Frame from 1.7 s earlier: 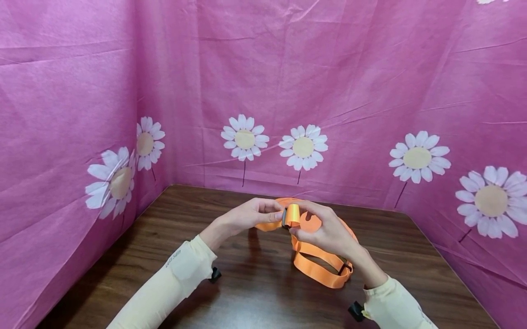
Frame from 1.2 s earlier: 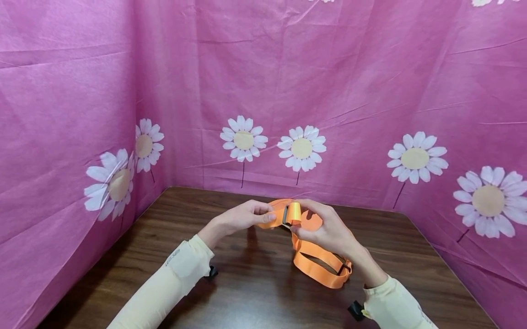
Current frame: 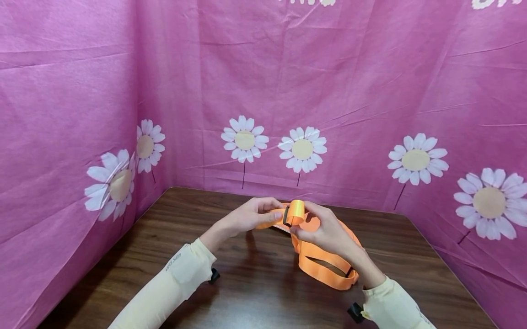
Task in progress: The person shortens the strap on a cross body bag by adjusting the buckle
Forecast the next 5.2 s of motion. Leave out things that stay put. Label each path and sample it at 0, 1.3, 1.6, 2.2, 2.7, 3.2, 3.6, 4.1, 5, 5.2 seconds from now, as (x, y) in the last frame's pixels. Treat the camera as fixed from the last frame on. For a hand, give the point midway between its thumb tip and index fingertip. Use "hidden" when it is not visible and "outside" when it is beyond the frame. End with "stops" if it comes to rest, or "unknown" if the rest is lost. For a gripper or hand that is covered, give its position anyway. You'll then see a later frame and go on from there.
orange cross body bag with strap: (314, 236) (312, 237) (312, 237) (313, 237) (309, 236) (304, 232) (304, 230) (306, 234) (310, 236) (311, 237)
left hand: (288, 217) (293, 214) (292, 213) (290, 207) (283, 196) (271, 182) (260, 174) (272, 184) (291, 201) (292, 203)
right hand: (296, 223) (299, 219) (297, 221) (294, 227) (301, 221) (308, 218) (312, 215) (306, 217) (298, 208) (298, 208)

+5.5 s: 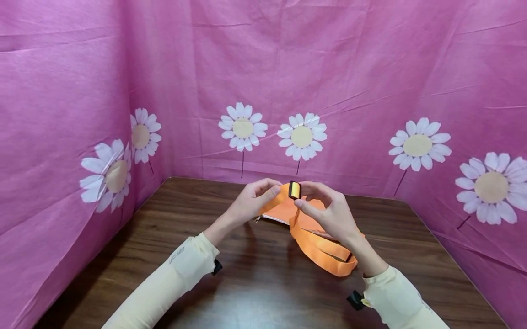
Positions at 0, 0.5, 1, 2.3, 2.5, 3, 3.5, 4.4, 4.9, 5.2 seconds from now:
left hand: (288, 191) (285, 197) (287, 198) (289, 202) stops
right hand: (303, 196) (306, 195) (302, 200) (300, 201) (299, 203) (295, 207) stops

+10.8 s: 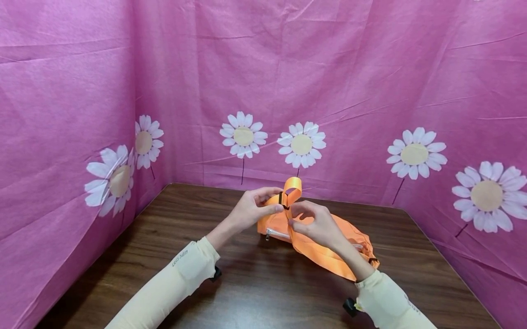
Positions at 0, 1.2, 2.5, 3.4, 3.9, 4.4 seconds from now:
left hand: (287, 201) (271, 181) (285, 204) (286, 209) (284, 205) (288, 209)
right hand: (295, 220) (312, 220) (302, 204) (300, 206) (301, 206) (298, 209)

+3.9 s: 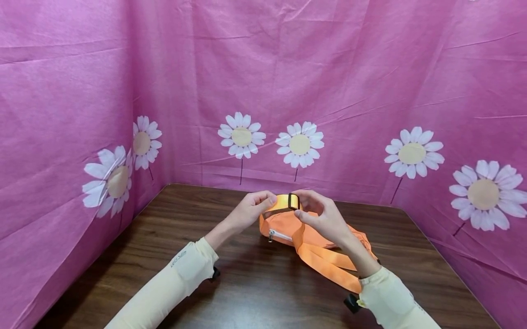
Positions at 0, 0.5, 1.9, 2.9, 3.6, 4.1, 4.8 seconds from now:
left hand: (282, 205) (286, 209) (281, 214) (284, 209) (289, 213) (287, 213) (283, 214)

